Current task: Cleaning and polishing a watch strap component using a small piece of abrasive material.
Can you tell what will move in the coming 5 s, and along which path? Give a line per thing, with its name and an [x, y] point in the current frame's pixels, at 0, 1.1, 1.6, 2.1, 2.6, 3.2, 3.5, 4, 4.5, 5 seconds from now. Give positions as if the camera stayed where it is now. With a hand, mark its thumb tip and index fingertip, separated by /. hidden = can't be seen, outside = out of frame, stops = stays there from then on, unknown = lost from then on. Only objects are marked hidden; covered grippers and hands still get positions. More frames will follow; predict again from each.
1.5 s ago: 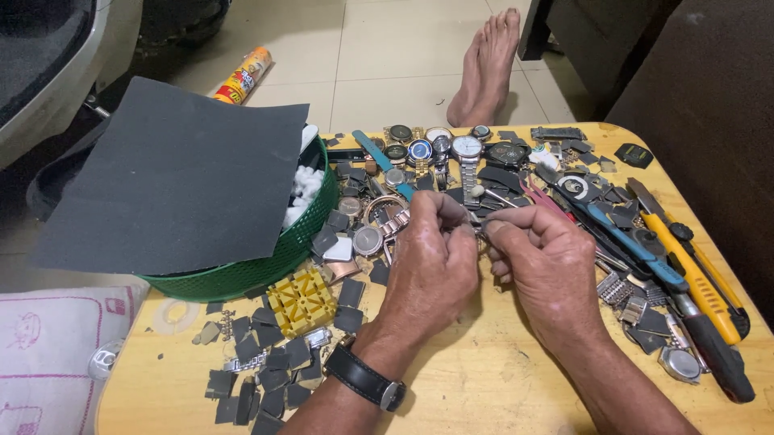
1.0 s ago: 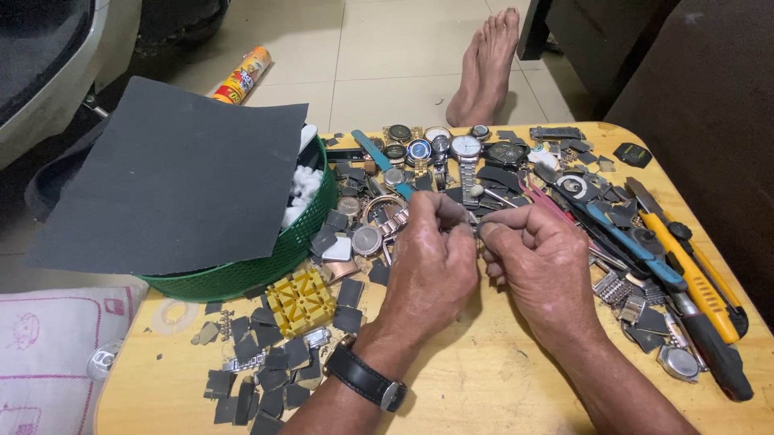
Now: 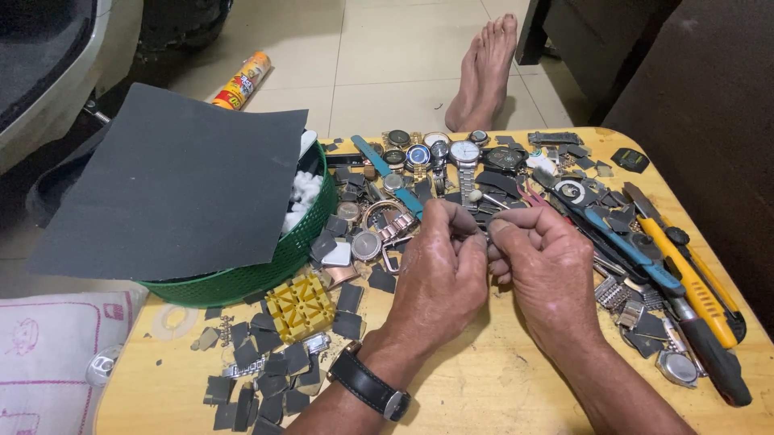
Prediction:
right hand: [495, 231]/[495, 222] [491, 227]/[489, 209] [497, 217]/[510, 217] [491, 229]/[500, 225] [494, 229]/[496, 220] [504, 223]/[508, 210] [488, 234]/[494, 220] [487, 239]/[481, 228] [505, 224]/[495, 223] [504, 222]/[498, 217]

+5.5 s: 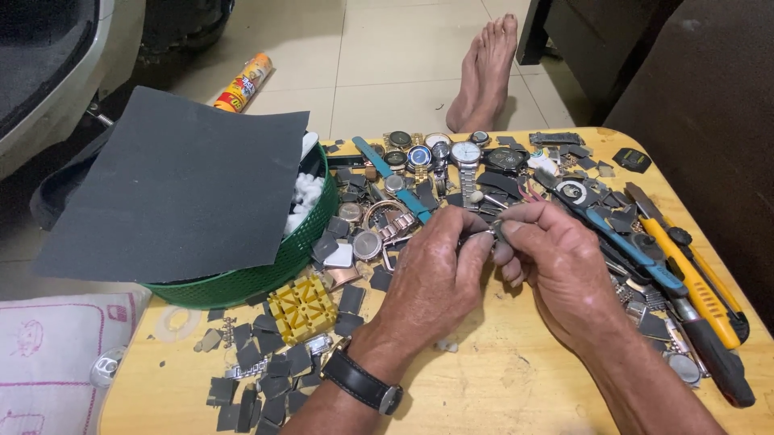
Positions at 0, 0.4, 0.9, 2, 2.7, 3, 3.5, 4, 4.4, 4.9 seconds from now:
right hand: [506, 225]/[502, 214] [497, 233]/[495, 224] [499, 230]/[496, 222] [496, 237]/[491, 224] [499, 234]/[494, 222] [498, 233]/[494, 221] [496, 237]/[492, 224] [494, 238]/[490, 225] [499, 232]/[494, 222] [494, 240]/[490, 226]

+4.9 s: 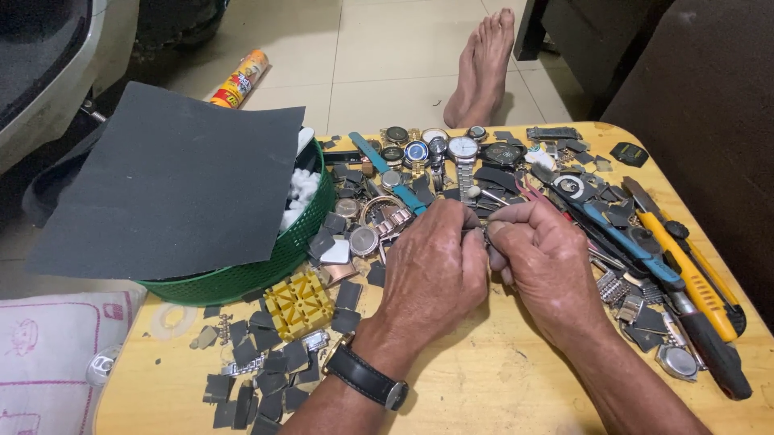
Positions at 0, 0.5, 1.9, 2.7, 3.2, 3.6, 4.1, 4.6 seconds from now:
small dark piece of sandpaper: [486, 225] [487, 223] [483, 225] [486, 221] [478, 216] [478, 217] [477, 215] [496, 210]
left hand: [473, 236]/[472, 236] [472, 236]/[477, 238] [469, 240]/[477, 228] [465, 237]/[471, 222] [462, 232]/[464, 219] [464, 235]/[468, 218] [459, 234]/[465, 216] [461, 233]/[469, 209]
right hand: [493, 235]/[488, 222] [493, 230]/[489, 218] [487, 232]/[485, 221] [492, 224]/[491, 214] [484, 221]/[476, 216] [490, 221]/[481, 215] [488, 221]/[472, 218] [503, 214]/[494, 214]

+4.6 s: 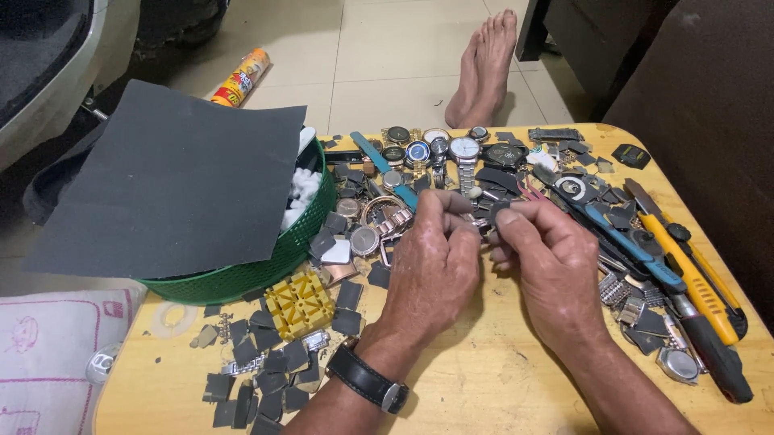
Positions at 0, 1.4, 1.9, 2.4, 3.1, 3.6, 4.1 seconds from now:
left hand: [463, 234]/[470, 210] [471, 233]/[480, 232] [472, 234]/[481, 233] [473, 235]/[485, 233] stops
right hand: [505, 215]/[496, 215] [489, 223]/[485, 210] [501, 216]/[495, 202] stops

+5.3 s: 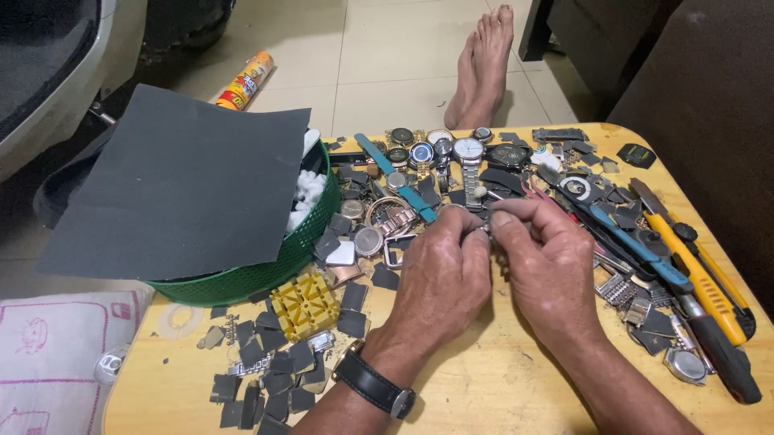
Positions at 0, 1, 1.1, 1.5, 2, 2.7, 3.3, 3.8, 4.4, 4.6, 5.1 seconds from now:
right hand: [503, 222]/[492, 210] [497, 225]/[489, 212] [497, 228]/[487, 216] [493, 230]/[484, 219] [499, 225]/[489, 211] [496, 224]/[487, 212] [497, 228]/[490, 214] [491, 228]/[485, 214] [493, 229]/[486, 216] [499, 225]/[492, 211] [487, 227]/[483, 214]

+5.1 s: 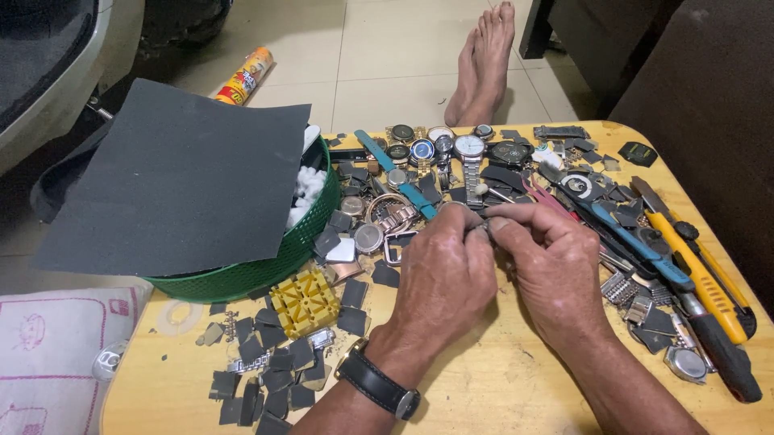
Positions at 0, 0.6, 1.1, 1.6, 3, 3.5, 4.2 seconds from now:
small dark piece of sandpaper: [486, 221] [487, 219] [490, 217] [492, 219] [505, 214] [495, 219] [491, 222]
right hand: [490, 224]/[486, 211] [493, 223]/[488, 208] [500, 220]/[493, 206] [497, 221]/[488, 208] [513, 212]/[509, 199] [502, 220]/[498, 207] [498, 225]/[492, 210]

